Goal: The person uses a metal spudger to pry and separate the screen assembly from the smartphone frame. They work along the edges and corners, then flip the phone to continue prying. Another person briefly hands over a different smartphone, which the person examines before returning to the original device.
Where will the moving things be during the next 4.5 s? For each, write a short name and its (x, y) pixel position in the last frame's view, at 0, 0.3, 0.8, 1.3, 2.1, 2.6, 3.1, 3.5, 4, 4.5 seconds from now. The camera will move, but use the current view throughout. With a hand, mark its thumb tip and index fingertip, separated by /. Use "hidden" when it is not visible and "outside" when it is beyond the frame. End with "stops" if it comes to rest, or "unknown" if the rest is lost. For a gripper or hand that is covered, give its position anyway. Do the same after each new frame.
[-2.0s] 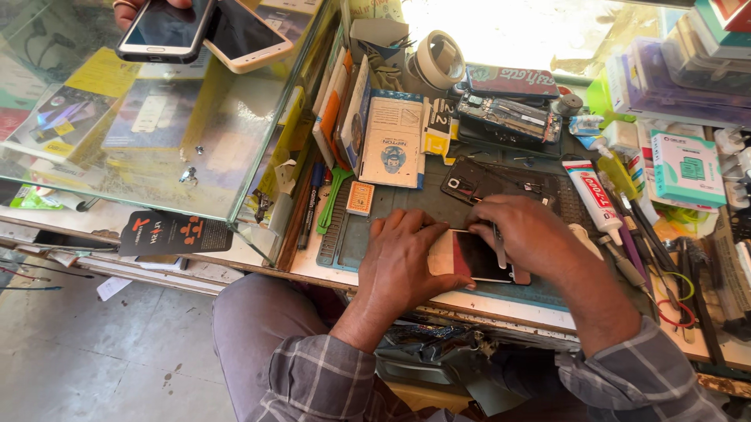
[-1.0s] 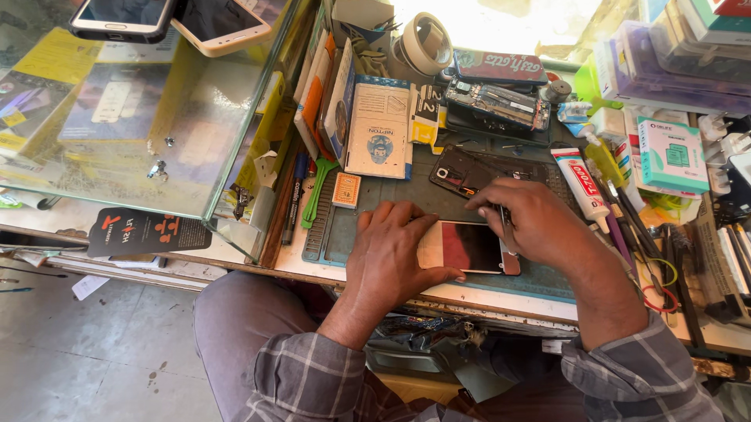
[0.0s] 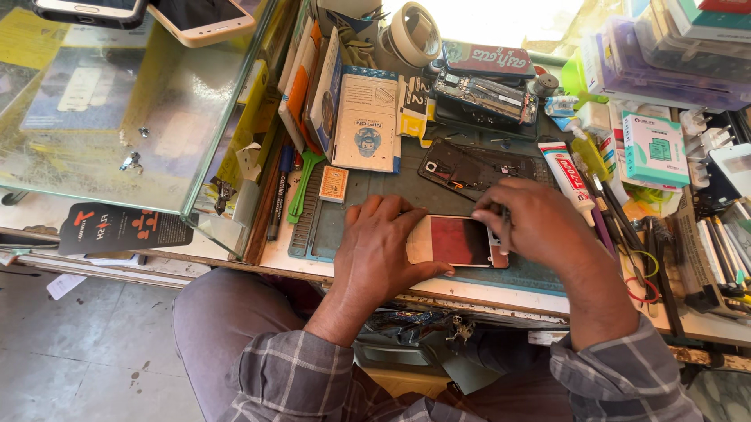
metal spudger: (506, 231) (505, 235) (505, 234) (519, 267) (541, 280) (539, 280) (542, 281) (533, 281) (523, 275) (528, 281)
left hand: (448, 276)/(422, 213) (448, 275)/(422, 213) (449, 276)/(421, 213) (448, 279)/(425, 217) (476, 298)/(451, 223) (461, 310)/(447, 251) (466, 335)/(437, 223) (430, 275)/(427, 206) (443, 260)/(416, 182) (438, 266)/(418, 198)
right hand: (482, 220)/(488, 208) (485, 218)/(480, 202) (483, 221)/(478, 208) (494, 236)/(493, 224) (519, 248)/(516, 239) (517, 249)/(517, 239) (520, 247)/(518, 235) (519, 246)/(508, 231) (510, 246)/(503, 230) (511, 240)/(504, 234)

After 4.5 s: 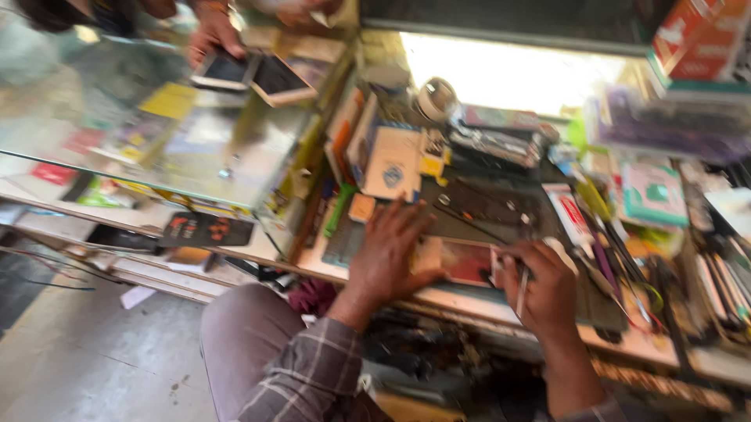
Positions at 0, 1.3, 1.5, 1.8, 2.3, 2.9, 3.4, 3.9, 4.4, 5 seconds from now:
metal spudger: (522, 291) (523, 293) (521, 290) (520, 289) (522, 290) (529, 285) (528, 289) (531, 289) (527, 287) (528, 313)
silver smartphone in dark case: (225, 70) (225, 70) (225, 70) (225, 70) (225, 70) (240, 61) (277, 87) (410, 231) (449, 260) (451, 269)
left hand: (445, 274)/(431, 216) (279, 229)/(242, 187) (268, 221)/(235, 176) (262, 195)/(237, 143) (245, 138)/(208, 110) (262, 89)/(166, 21) (243, 120)/(293, 126) (377, 232)/(435, 233) (448, 295)/(439, 274) (473, 299)/(429, 262)
right hand: (508, 255)/(502, 249) (508, 259)/(503, 251) (506, 259)/(500, 249) (506, 257)/(500, 247) (504, 259)/(500, 249) (513, 252)/(508, 244) (514, 252)/(511, 247) (516, 254)/(514, 245) (516, 254)/(511, 244) (493, 279)/(492, 271)

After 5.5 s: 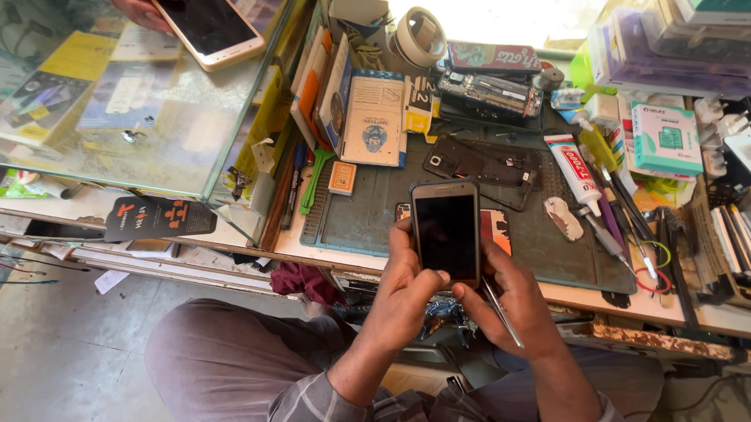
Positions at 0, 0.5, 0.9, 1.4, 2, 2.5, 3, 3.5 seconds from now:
metal spudger: (502, 314) (511, 312) (511, 319) (509, 329) (524, 330) (537, 329) (538, 300) (533, 296)
silver smartphone in dark case: (447, 234) (460, 229) (464, 232) (463, 242) (454, 257) (429, 251) (59, 102) (2, 146)
left hand: (439, 273)/(431, 215) (458, 258)/(450, 207) (454, 262)/(447, 204) (438, 259)/(448, 212) (455, 265)/(439, 220) (456, 294)/(411, 203) (101, 132)/(22, 106) (179, 41)/(122, 66)
right hand: (456, 290)/(458, 243) (470, 280)/(490, 223) (475, 282)/(501, 222) (472, 289)/(497, 227) (476, 289)/(486, 257) (494, 279)/(499, 249) (510, 255)/(515, 238) (508, 250)/(511, 236)

